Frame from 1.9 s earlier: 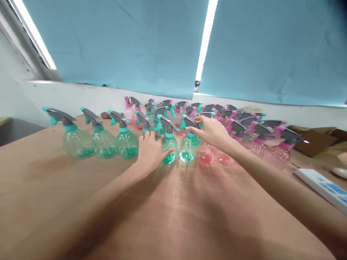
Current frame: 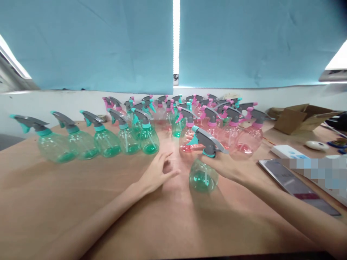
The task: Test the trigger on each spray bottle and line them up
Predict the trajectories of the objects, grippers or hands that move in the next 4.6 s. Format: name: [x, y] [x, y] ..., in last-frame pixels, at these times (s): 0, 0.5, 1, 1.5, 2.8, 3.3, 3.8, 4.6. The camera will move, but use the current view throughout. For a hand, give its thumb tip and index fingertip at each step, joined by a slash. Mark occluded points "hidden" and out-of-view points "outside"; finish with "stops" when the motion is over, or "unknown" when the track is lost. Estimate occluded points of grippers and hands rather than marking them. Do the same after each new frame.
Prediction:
green spray bottle: [205, 165] [200, 161] [204, 161] hidden hidden [207, 158] stops
left hand: [180, 171]/[174, 154] [170, 160]/[166, 149] [183, 177]/[184, 163] [189, 180]/[188, 165] stops
right hand: [201, 155]/[190, 137] [198, 153]/[185, 136] [201, 154]/[189, 145] unknown

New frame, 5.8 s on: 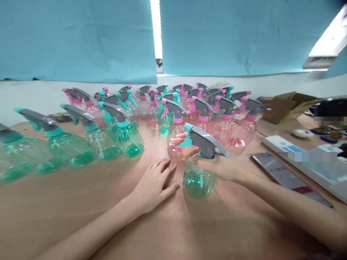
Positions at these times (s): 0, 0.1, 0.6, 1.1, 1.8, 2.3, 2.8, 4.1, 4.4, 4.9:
right hand: [193, 158]/[174, 141] [193, 158]/[173, 142] [197, 161]/[177, 151] [196, 160]/[188, 154] [191, 157]/[177, 148] [193, 159]/[176, 147] [191, 157]/[180, 158] unknown

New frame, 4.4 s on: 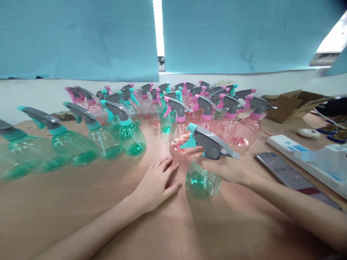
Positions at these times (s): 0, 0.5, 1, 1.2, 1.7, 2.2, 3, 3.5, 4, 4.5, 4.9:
green spray bottle: [206, 170] [206, 169] [205, 169] [205, 170] [205, 170] [207, 170] [205, 168] [204, 169] [163, 151] [153, 135] [153, 133]
left hand: [180, 182]/[179, 166] [180, 183]/[179, 165] [180, 182]/[180, 165] [180, 183]/[180, 165] [180, 183]/[179, 165] [180, 182]/[180, 166] [180, 180]/[179, 165] [176, 181]/[176, 168] [149, 188]/[152, 175] stops
right hand: [198, 159]/[187, 154] [196, 157]/[193, 159] [196, 157]/[193, 157] [195, 157]/[194, 158] [198, 159]/[183, 148] [201, 160]/[199, 156] [192, 156]/[177, 139] [199, 181]/[203, 156] [160, 159]/[165, 138] [149, 139]/[154, 120] [150, 137]/[154, 118]

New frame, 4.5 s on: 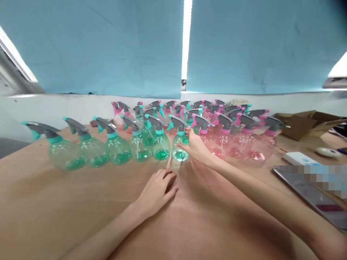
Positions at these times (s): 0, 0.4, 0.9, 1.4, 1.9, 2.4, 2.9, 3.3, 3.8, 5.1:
pink spray bottle: [202, 139] [202, 139] [202, 139] [205, 148] [220, 171] [228, 174] [220, 172] [217, 172] [223, 168] [222, 168]
left hand: [176, 186]/[178, 177] [176, 186]/[178, 177] [179, 184]/[181, 176] [192, 184]/[192, 171] [227, 196]/[214, 157] [233, 204]/[223, 163] [225, 204]/[216, 163] [222, 203]/[213, 160] [207, 195]/[204, 174] [202, 189]/[201, 176]
right hand: [177, 144]/[182, 129] [178, 143]/[182, 128] [204, 142]/[210, 132] [200, 147]/[208, 139] [219, 176]/[220, 163] [218, 165]/[209, 140] [214, 169]/[205, 138] [214, 167]/[200, 144] [218, 161]/[205, 143] [211, 160]/[203, 135]

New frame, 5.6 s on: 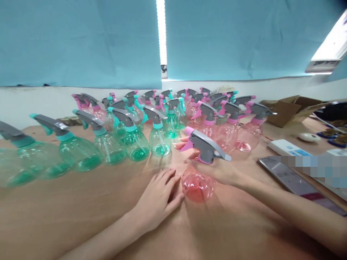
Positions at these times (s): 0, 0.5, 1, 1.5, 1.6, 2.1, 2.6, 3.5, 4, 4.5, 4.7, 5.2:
right hand: [192, 162]/[182, 154] [190, 161]/[179, 146] [193, 163]/[184, 150] [194, 164]/[183, 150] [193, 163]/[180, 142] [192, 163]/[178, 135] [193, 162]/[178, 139] [195, 163]/[184, 150] [196, 163]/[186, 151] [194, 164]/[180, 142] stops

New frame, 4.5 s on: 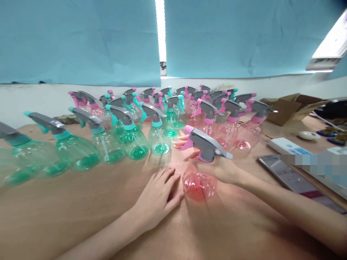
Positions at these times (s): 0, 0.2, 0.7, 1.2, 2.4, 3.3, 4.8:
right hand: [194, 162]/[179, 141] [193, 162]/[179, 141] [194, 161]/[181, 141] [193, 161]/[181, 142] [198, 164]/[190, 156] [193, 161]/[180, 144] [200, 165]/[195, 158]

